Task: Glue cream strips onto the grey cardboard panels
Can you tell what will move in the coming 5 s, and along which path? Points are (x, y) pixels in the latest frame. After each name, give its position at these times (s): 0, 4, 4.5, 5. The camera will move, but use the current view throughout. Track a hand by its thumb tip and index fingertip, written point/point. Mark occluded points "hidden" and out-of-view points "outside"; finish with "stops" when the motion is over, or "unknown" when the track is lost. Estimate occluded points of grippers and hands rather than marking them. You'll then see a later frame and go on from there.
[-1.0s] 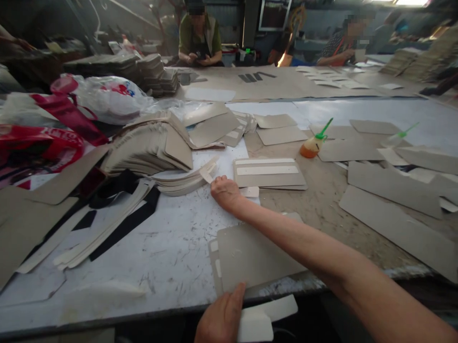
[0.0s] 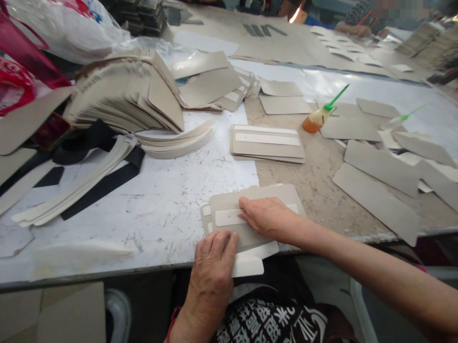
wide cream strip: (255, 214) (248, 213) (244, 214) (252, 209)
bundle of cream strips: (247, 264) (250, 248) stops
left hand: (220, 258)/(237, 237) (223, 245)/(245, 225) (227, 245)/(244, 225) (227, 245)/(247, 226)
right hand: (241, 215)/(245, 213) (295, 201)/(295, 194) (275, 186)/(277, 169) (301, 192)/(305, 193)

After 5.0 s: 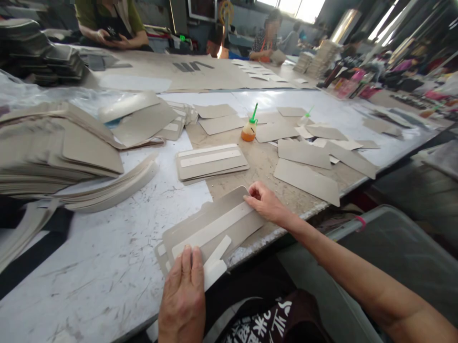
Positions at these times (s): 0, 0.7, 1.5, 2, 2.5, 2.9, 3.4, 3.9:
wide cream strip: (213, 229) (216, 235) (221, 239) stops
narrow cream strip: hidden hidden (197, 240) (213, 241) (201, 227) (203, 226) (204, 228) (207, 228)
bundle of cream strips: (213, 269) (208, 284) (184, 291) (198, 311) (193, 276) (195, 274) (195, 271) (196, 269)
left hand: (189, 279)/(199, 251) (182, 297)/(199, 258) (202, 277)/(199, 274) (202, 307)/(205, 288) (168, 281)/(181, 251) (170, 278)/(181, 251) (173, 273)/(181, 250) (179, 274)/(183, 249)
right hand: (245, 197)/(249, 197) (253, 203)/(255, 203) (195, 250)/(205, 265) (196, 228)/(202, 239) (184, 233)/(191, 231) (187, 232)/(193, 231) (187, 232)/(192, 231) (200, 228)/(205, 226)

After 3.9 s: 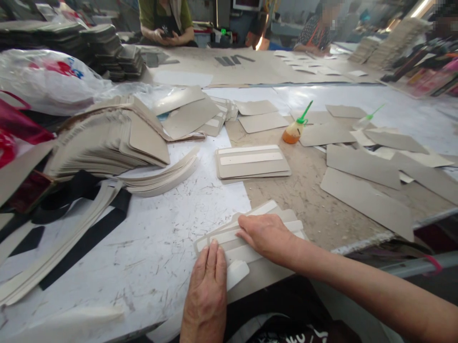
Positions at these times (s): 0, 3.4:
right hand: (240, 232)/(244, 230) (288, 216)/(283, 216)

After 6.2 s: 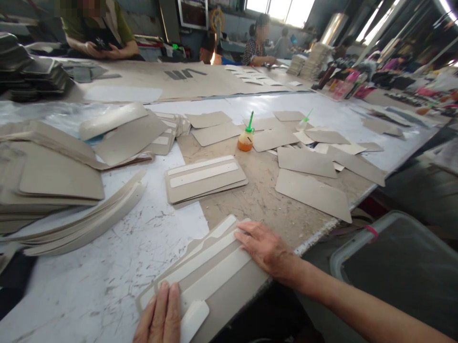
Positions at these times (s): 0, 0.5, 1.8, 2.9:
narrow cream strip: (202, 259) (199, 262) (197, 264) (179, 280)
right hand: (242, 249)/(233, 237) (238, 240)/(230, 234) (237, 234)/(234, 239) (153, 320)/(136, 310)

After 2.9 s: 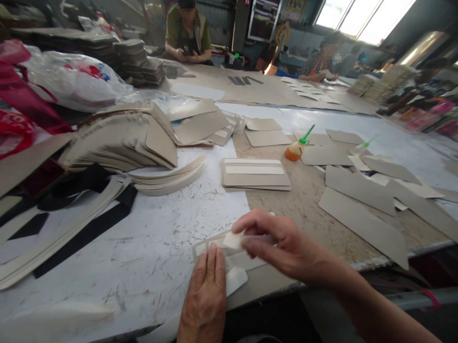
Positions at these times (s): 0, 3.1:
right hand: (246, 247)/(232, 238) (275, 226)/(281, 216)

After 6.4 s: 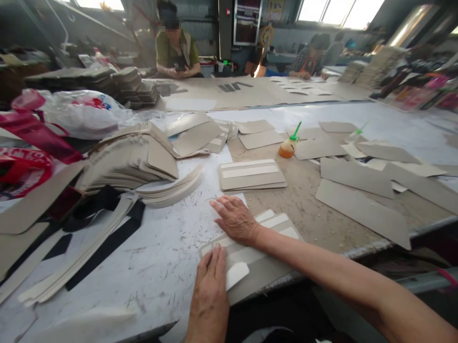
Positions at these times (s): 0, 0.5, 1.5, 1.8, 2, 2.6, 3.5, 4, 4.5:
grey cardboard panel: (256, 253) (255, 263) (255, 304) (244, 258) (242, 259) (246, 256) (250, 234) (254, 173) (254, 173)
grey cardboard panel with cream strips: (265, 216) (244, 230) (268, 261) (268, 261) (268, 261) (266, 288) (251, 236) (256, 179) (256, 179)
wide cream strip: (254, 251) (253, 257) (244, 254) (241, 254) (241, 253) (244, 251) (247, 228) (253, 170) (253, 170)
narrow cream strip: (247, 235) (247, 238) (239, 235) (237, 234) (234, 235) (238, 233) (244, 210) (251, 161) (251, 161)
bundle of cream strips: (235, 274) (197, 272) (185, 267) (181, 266) (181, 274) (178, 281) (195, 228) (205, 235) (216, 242)
left hand: (211, 274)/(223, 247) (202, 263)/(202, 250) unknown
right hand: (217, 219)/(213, 202) (284, 228)/(286, 222) (326, 313)/(315, 312) (282, 227)/(281, 223) (277, 227)/(279, 222) (283, 222)/(288, 222) (283, 207)/(279, 200) (301, 175)/(301, 169) (360, 215)/(349, 218)

